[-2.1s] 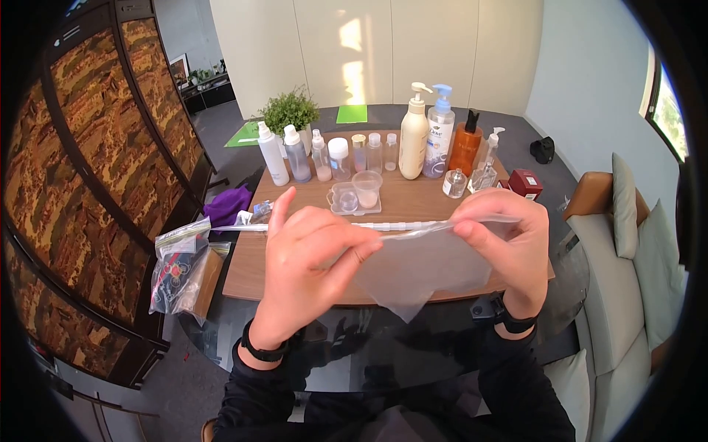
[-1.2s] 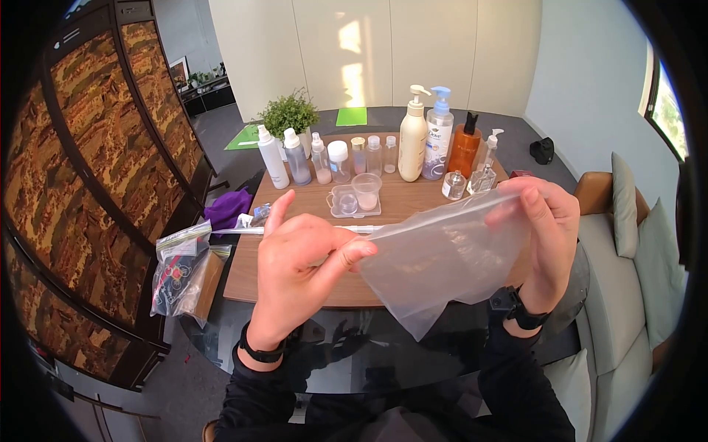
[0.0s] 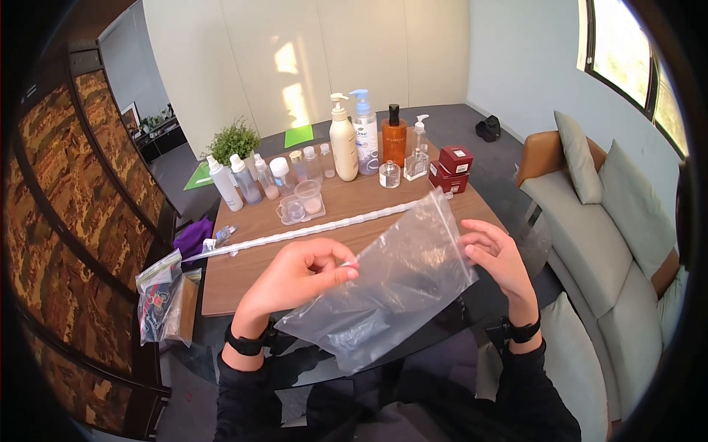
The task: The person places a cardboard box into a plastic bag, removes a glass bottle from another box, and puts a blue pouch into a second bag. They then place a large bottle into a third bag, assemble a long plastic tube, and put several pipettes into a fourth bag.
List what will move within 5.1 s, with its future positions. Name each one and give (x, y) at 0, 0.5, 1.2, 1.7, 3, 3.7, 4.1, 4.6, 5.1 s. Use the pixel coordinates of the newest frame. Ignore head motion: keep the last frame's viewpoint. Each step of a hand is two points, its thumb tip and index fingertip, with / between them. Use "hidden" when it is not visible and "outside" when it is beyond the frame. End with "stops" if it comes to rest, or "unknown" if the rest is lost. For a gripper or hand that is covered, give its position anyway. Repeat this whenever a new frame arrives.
clear plastic zip bag: (389, 282) (407, 264) (397, 283) (388, 291) (366, 319) (370, 327) (372, 285) (372, 295) (377, 308)
left hand: (352, 272)/(352, 267) (309, 243)/(344, 260) (316, 255)/(324, 253) (311, 284)/(309, 273) (320, 328)/(336, 312) (316, 319)/(330, 312) (317, 316)/(323, 315) (318, 309)/(309, 287) (330, 310)/(315, 274)
right hand: (468, 245)/(463, 225) (483, 228)/(471, 228) (477, 263)/(467, 261) (462, 280)/(453, 271) (418, 319)/(411, 311) (410, 317)/(401, 305) (422, 302)/(415, 301) (410, 323)/(416, 329) (416, 325)/(418, 296)

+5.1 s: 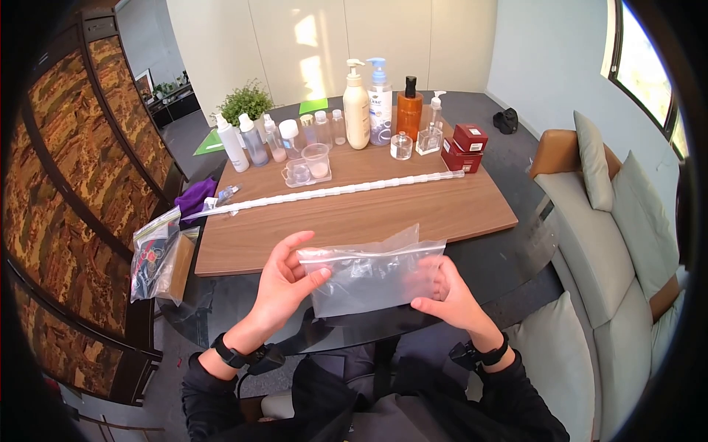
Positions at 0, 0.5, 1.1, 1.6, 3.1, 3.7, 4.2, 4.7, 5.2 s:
clear plastic zip bag: (374, 276) (385, 283) (386, 285) (386, 292) (387, 297) (381, 303) (387, 306) (386, 304) (389, 300)
left hand: (324, 273)/(312, 234) (346, 290)/(338, 249) (344, 289)/(348, 281) (345, 285)/(347, 277) (348, 291)/(350, 280) (379, 307)/(380, 276) (376, 305)/(366, 280) (364, 297)/(364, 288) (367, 296)/(367, 274)
right hand: (414, 300)/(419, 270) (425, 270)/(428, 238) (420, 277)/(422, 238) (422, 270)/(419, 253) (425, 268)/(421, 260) (391, 300)/(388, 295) (394, 294)/(397, 281) (392, 289)/(390, 279) (402, 282)/(396, 264)

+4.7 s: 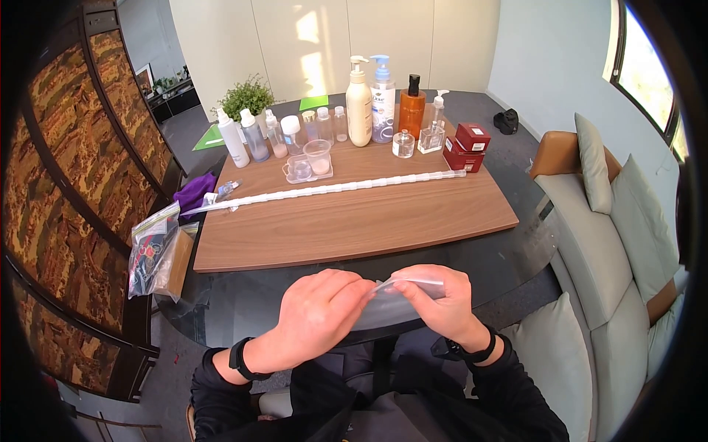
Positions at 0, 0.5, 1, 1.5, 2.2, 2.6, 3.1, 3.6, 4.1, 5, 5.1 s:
clear plastic zip bag: (389, 303) (393, 299) (395, 304) (389, 311) (396, 268) (388, 274) (389, 277) (387, 311) (367, 340) (384, 326) (383, 322)
left hand: (367, 296)/(368, 286) (370, 295)/(372, 272) (374, 298)/(368, 291) (383, 303)/(372, 287) (372, 279)/(360, 252) (370, 285)/(369, 256) (389, 300)/(386, 271) (412, 350)/(381, 342) (394, 387)/(365, 389) (373, 365)/(417, 313) (372, 359)/(410, 310)
right hand: (395, 287)/(394, 277) (406, 280)/(400, 263) (409, 284)/(405, 274) (402, 278)/(401, 268) (405, 269)/(400, 242) (390, 284)/(391, 255) (402, 295)/(396, 257) (391, 335)/(376, 292) (382, 383)/(359, 333) (430, 324)/(430, 299) (432, 320)/(434, 299)

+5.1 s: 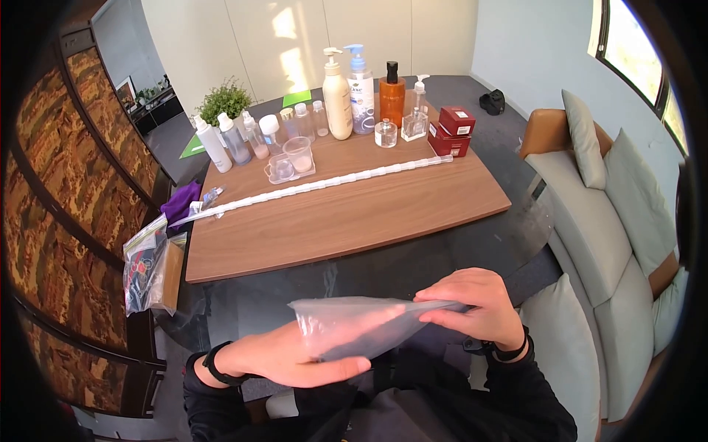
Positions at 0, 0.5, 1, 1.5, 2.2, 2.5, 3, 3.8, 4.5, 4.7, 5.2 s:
clear plastic zip bag: (371, 324) (373, 311) (365, 310) (366, 302) (383, 326) (383, 347) (381, 334) (389, 318) (359, 318) (303, 229) (295, 223)
left hand: (361, 364)/(397, 310) (324, 301)/(333, 292) (308, 292)/(308, 278) (314, 290)/(297, 257) (368, 313)/(372, 309) (375, 325)/(366, 322) (340, 315)/(338, 308) (323, 307)/(345, 292) (308, 269)/(308, 265) (254, 212)/(259, 215) (254, 221)/(247, 207)
right hand: (423, 318)/(423, 296) (423, 312)/(427, 297) (416, 317)/(421, 297) (418, 309)/(419, 295) (389, 310)/(384, 299) (387, 326)/(387, 315) (418, 319)/(414, 305) (430, 294)/(425, 285) (421, 275)/(402, 279) (429, 270)/(409, 278) (446, 279)/(428, 279)

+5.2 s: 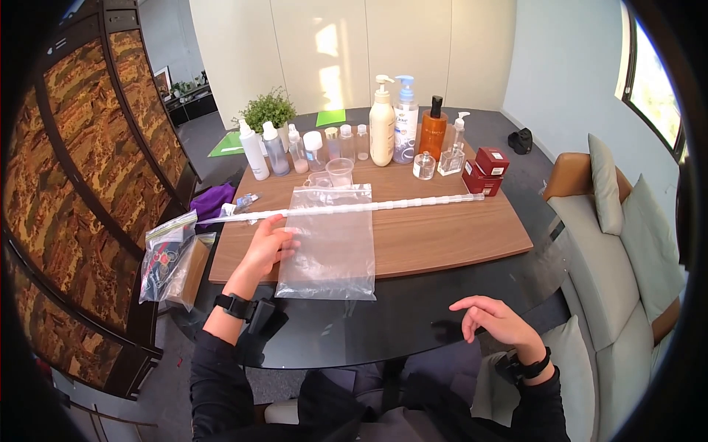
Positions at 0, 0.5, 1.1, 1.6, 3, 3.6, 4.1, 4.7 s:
clear plastic zip bag: (330, 241) (341, 251) (345, 196) (357, 163) (391, 175) (176, 175) (201, 198) (244, 205)
left hand: (291, 233)/(283, 218) (303, 238)/(307, 229) (310, 152)/(316, 134) (296, 140)/(295, 128) (342, 172)/(346, 153) (145, 183)/(143, 165) (222, 199)/(228, 183) (311, 236)/(309, 209)
right hand: (470, 310)/(453, 309) (456, 299)/(443, 291) (396, 154)/(381, 159) (389, 154)/(377, 128) (432, 146)/(437, 109) (508, 220)/(517, 156) (501, 291)/(500, 263) (491, 314)/(489, 287)

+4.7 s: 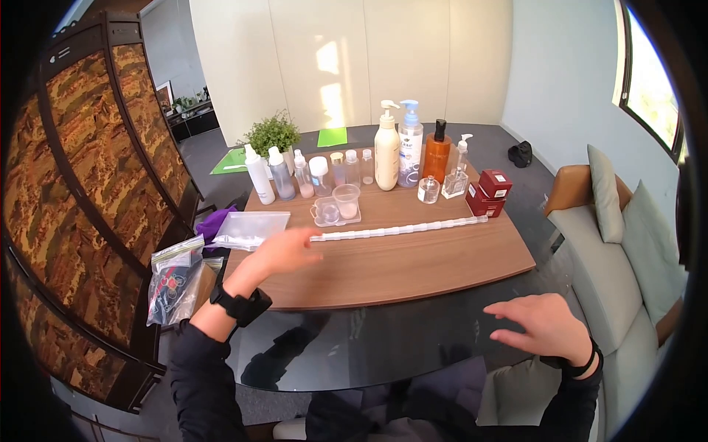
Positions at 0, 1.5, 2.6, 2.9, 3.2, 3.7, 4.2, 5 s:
large bottle with blue pump: (409, 150) (402, 149) (408, 246) (383, 246) (378, 240) (373, 230) (373, 229) (373, 224)
right hand: (496, 337)/(494, 312) (396, 127)/(417, 116) (412, 235)/(419, 188) (375, 254)/(388, 200) (369, 249)/(384, 194) (367, 268)/(368, 200) (364, 265)/(376, 206) (364, 259)/(387, 205)

